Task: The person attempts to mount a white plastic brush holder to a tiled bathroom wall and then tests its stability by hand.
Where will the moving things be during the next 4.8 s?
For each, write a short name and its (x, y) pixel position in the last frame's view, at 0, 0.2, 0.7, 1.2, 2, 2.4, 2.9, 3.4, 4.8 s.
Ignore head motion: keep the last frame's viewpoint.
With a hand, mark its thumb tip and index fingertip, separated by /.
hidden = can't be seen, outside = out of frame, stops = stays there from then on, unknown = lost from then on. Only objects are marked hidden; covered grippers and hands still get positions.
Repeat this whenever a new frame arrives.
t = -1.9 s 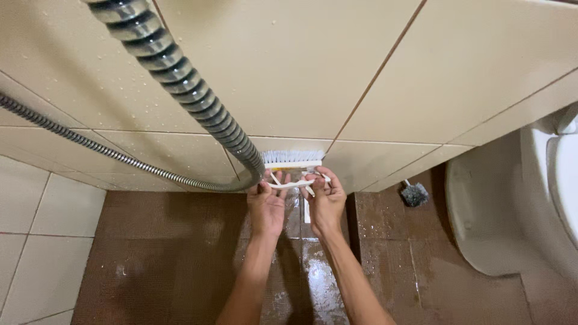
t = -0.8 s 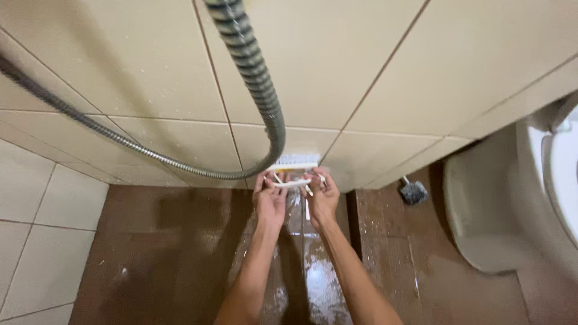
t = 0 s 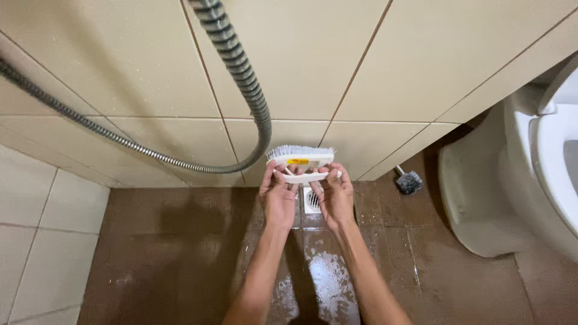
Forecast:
white scrub brush with yellow label: (301, 162) (309, 149) (297, 150) (289, 159) (281, 172) (294, 153) (330, 154) (390, 166) (342, 157)
left hand: (278, 174)/(275, 160) (281, 162)/(278, 150) (280, 166)/(273, 153) (266, 172)/(261, 160) (262, 179)/(257, 170) (273, 169)/(270, 156) (309, 169)/(300, 152) (370, 181)/(363, 165) (322, 164)/(321, 153)
right hand: (335, 169)/(330, 165) (343, 160)/(339, 153) (326, 158)/(323, 150) (313, 166)/(312, 159) (305, 177)/(300, 174) (328, 164)/(324, 160) (364, 166)/(361, 160) (429, 176)/(424, 170) (374, 169)/(368, 161)

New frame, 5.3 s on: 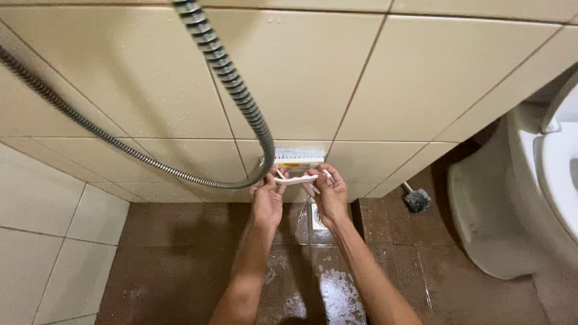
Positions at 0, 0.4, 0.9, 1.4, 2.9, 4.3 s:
white scrub brush with yellow label: (298, 164) (292, 172) (368, 168) (432, 166) (275, 168) (400, 187)
left hand: (272, 174)/(273, 166) (269, 182)/(270, 177) (346, 182)/(342, 170) (414, 178)/(414, 171) (254, 175)/(258, 169) (385, 195)/(386, 191)
right hand: (321, 173)/(319, 166) (317, 179)/(316, 171) (402, 177)/(396, 169) (465, 174)/(460, 168) (299, 171)/(296, 166) (427, 192)/(424, 189)

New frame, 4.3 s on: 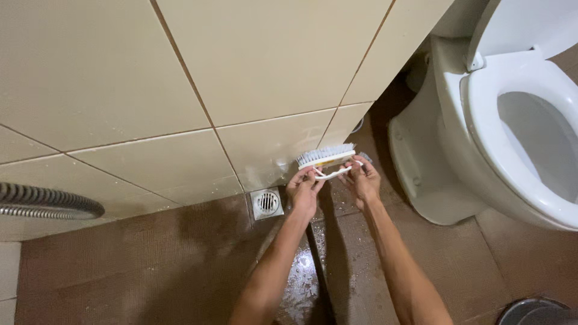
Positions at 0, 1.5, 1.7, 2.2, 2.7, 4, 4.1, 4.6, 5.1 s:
white scrub brush with yellow label: (327, 161) (190, 182) (212, 181) (273, 169) (252, 177) (184, 188) (177, 188) (80, 142) (39, 104)
left hand: (312, 172)/(312, 168) (170, 191)/(172, 188) (194, 198)/(197, 190) (260, 179)/(259, 175) (237, 184)/(240, 182) (150, 206)/(156, 198) (144, 210)/(149, 200) (27, 213)/(32, 196) outside
right hand: (355, 162)/(352, 158) (218, 183)/(217, 178) (241, 181)/(238, 178) (299, 168)/(297, 165) (275, 173)/(270, 175) (229, 189)/(228, 181) (228, 189)/(225, 181) (201, 138)/(197, 132) (227, 86)/(216, 74)

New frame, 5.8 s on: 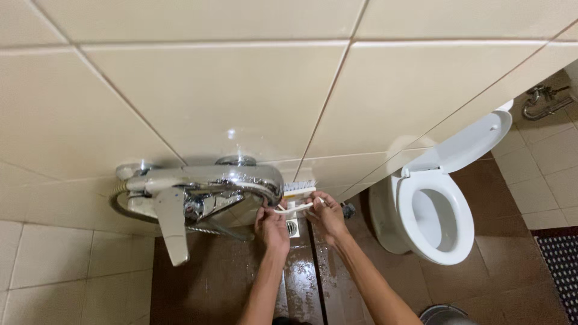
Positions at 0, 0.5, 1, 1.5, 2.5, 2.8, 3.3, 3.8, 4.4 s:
white scrub brush with yellow label: (294, 196) (313, 192) (325, 188) (311, 187) (387, 178) (391, 170) (330, 162) (284, 136) (388, 135)
left hand: (276, 212)/(271, 203) (294, 201)/(294, 196) (307, 197)/(307, 191) (291, 198)/(292, 192) (368, 190)/(368, 182) (370, 183)/(370, 174) (299, 171)/(300, 161) (253, 151)/(245, 135) (362, 149)/(353, 132)
right hand: (316, 199)/(313, 196) (340, 197)/(338, 193) (353, 191)/(349, 188) (339, 191)/(336, 188) (422, 182)/(417, 180) (426, 176)/(420, 172) (370, 170)/(364, 164) (332, 145)/(326, 135) (441, 150)/(427, 137)

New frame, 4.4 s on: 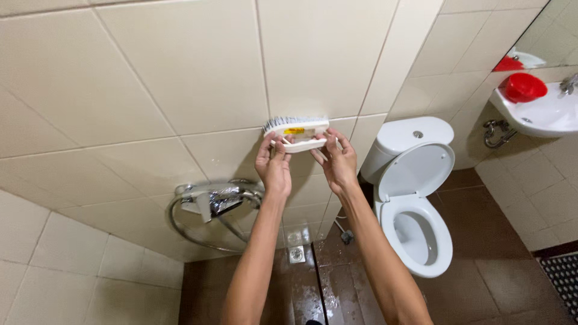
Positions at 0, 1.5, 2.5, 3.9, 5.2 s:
white scrub brush with yellow label: (297, 133) (312, 124) (342, 133) (199, 100) (309, 81)
left hand: (280, 144)/(276, 134) (309, 144)/(309, 130) (337, 156)/(342, 142) (200, 120)/(192, 106) (300, 101)/(305, 86)
right hand: (332, 137)/(328, 131) (328, 139)/(330, 133) (358, 150)/(359, 140) (220, 116)/(221, 104) (327, 100)/(331, 94)

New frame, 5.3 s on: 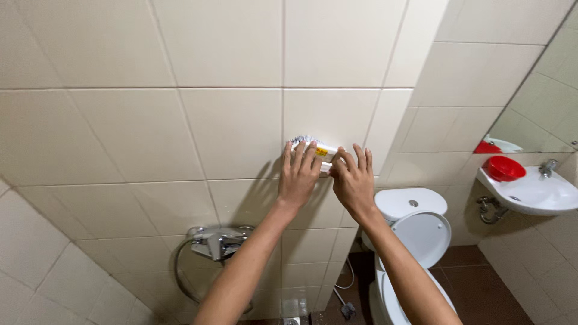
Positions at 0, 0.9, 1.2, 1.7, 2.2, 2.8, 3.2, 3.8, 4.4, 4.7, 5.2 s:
white scrub brush with yellow label: (319, 153) (188, 159) (162, 161) (202, 166) (277, 163) (270, 164) (219, 167) (129, 178) (138, 178) (188, 175) (263, 164)
left hand: (311, 168)/(315, 157) (191, 175)/(184, 158) (153, 181)/(155, 166) (202, 184)/(198, 171) (274, 178)/(273, 168) (268, 182)/(266, 169) (211, 182)/(213, 171) (118, 196)/(122, 183) (132, 197)/(132, 185) (182, 193)/(185, 179) (260, 181)/(261, 170)
right hand: (332, 169)/(337, 163) (205, 173)/(207, 161) (176, 177)/(183, 168) (217, 183)/(222, 179) (291, 179)/(296, 172) (283, 183)/(289, 176) (228, 191)/(233, 182) (142, 204)/(148, 190) (155, 197)/(162, 189) (206, 192)/(211, 188) (280, 182)/(284, 178)

